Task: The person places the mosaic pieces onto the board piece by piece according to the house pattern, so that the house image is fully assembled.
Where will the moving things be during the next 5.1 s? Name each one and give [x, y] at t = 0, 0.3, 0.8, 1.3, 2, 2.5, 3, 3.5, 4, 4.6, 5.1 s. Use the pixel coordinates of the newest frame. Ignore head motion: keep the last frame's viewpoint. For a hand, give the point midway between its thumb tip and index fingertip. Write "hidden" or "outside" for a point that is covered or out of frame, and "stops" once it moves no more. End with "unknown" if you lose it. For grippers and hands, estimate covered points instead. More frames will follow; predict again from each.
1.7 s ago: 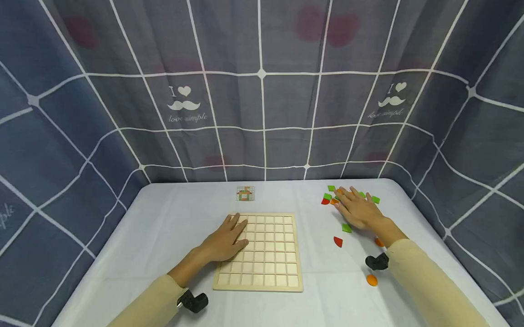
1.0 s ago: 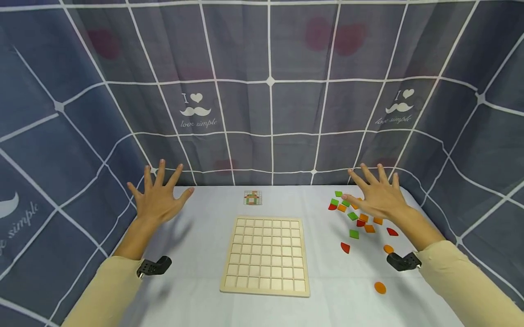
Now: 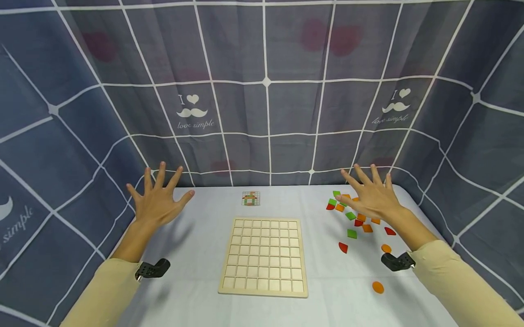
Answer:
green square tile: [352, 233] [352, 233] [352, 233] [352, 233] [352, 233] [351, 232] [325, 225] [293, 237] [270, 264] [253, 280] [250, 281]
left hand: [182, 180] [184, 182] [195, 195] [213, 233] [219, 278] [225, 279] [229, 278] [230, 275] [230, 275] [232, 271] [234, 270]
right hand: [340, 184] [339, 187] [342, 198] [349, 219] [353, 236] [353, 235] [325, 229] [293, 243] [268, 268] [251, 286] [248, 288]

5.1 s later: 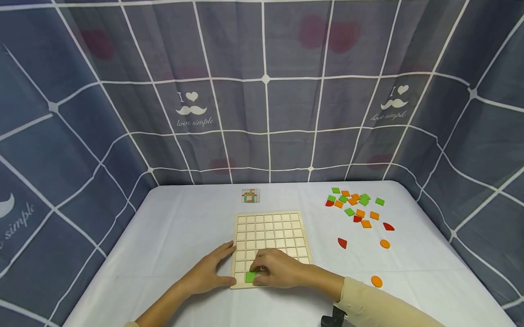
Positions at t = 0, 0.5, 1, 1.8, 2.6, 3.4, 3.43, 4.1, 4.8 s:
green square tile: [350, 212] [350, 212] [350, 212] hidden [350, 212] [345, 210] [344, 211] [314, 222] [272, 245]
right hand: [249, 283] [258, 273] [283, 248] [328, 216] [350, 214] [344, 213] [343, 213] [314, 225] [269, 248]

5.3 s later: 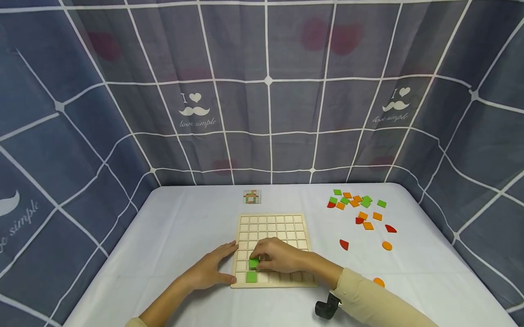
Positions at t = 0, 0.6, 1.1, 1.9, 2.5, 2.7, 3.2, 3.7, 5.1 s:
green square tile: [333, 200] [333, 200] [333, 200] [333, 200] [333, 200] [333, 200] [333, 200] [333, 200] [296, 202]
right hand: [250, 268] [248, 269] [248, 267] [286, 226] [317, 194] [326, 192] [335, 199] [334, 202] [297, 206]

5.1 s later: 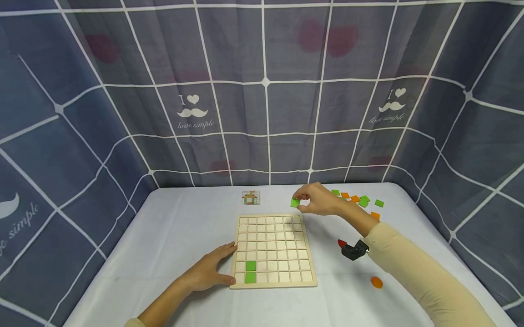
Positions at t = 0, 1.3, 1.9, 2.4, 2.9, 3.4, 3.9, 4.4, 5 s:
green square tile: [295, 203] [251, 253] stops
right hand: [295, 206] [248, 258] [248, 258] [250, 256] [273, 240] [306, 228] [346, 222] [368, 228] [369, 228]

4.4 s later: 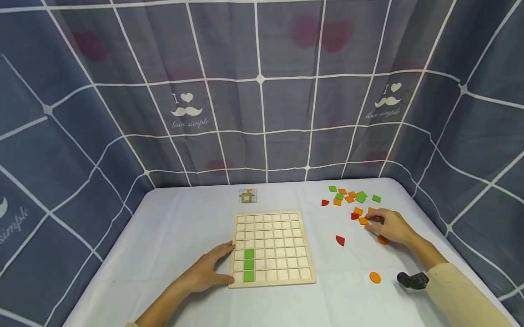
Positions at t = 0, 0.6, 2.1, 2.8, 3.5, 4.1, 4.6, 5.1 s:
orange square tile: [363, 221] [363, 221] [309, 231] [289, 243] [274, 257] [264, 269] [262, 274] [260, 275]
right hand: [365, 224] [366, 224] [312, 235] [291, 248] [276, 262] [265, 274] [262, 279] [260, 281]

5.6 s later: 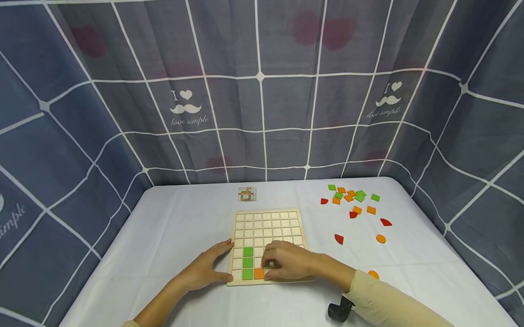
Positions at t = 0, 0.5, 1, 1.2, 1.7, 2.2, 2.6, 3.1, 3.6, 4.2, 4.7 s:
right hand: [261, 277] [274, 260] [287, 248] [291, 244] [307, 233] [322, 221] [335, 211] [349, 209] [358, 213] stops

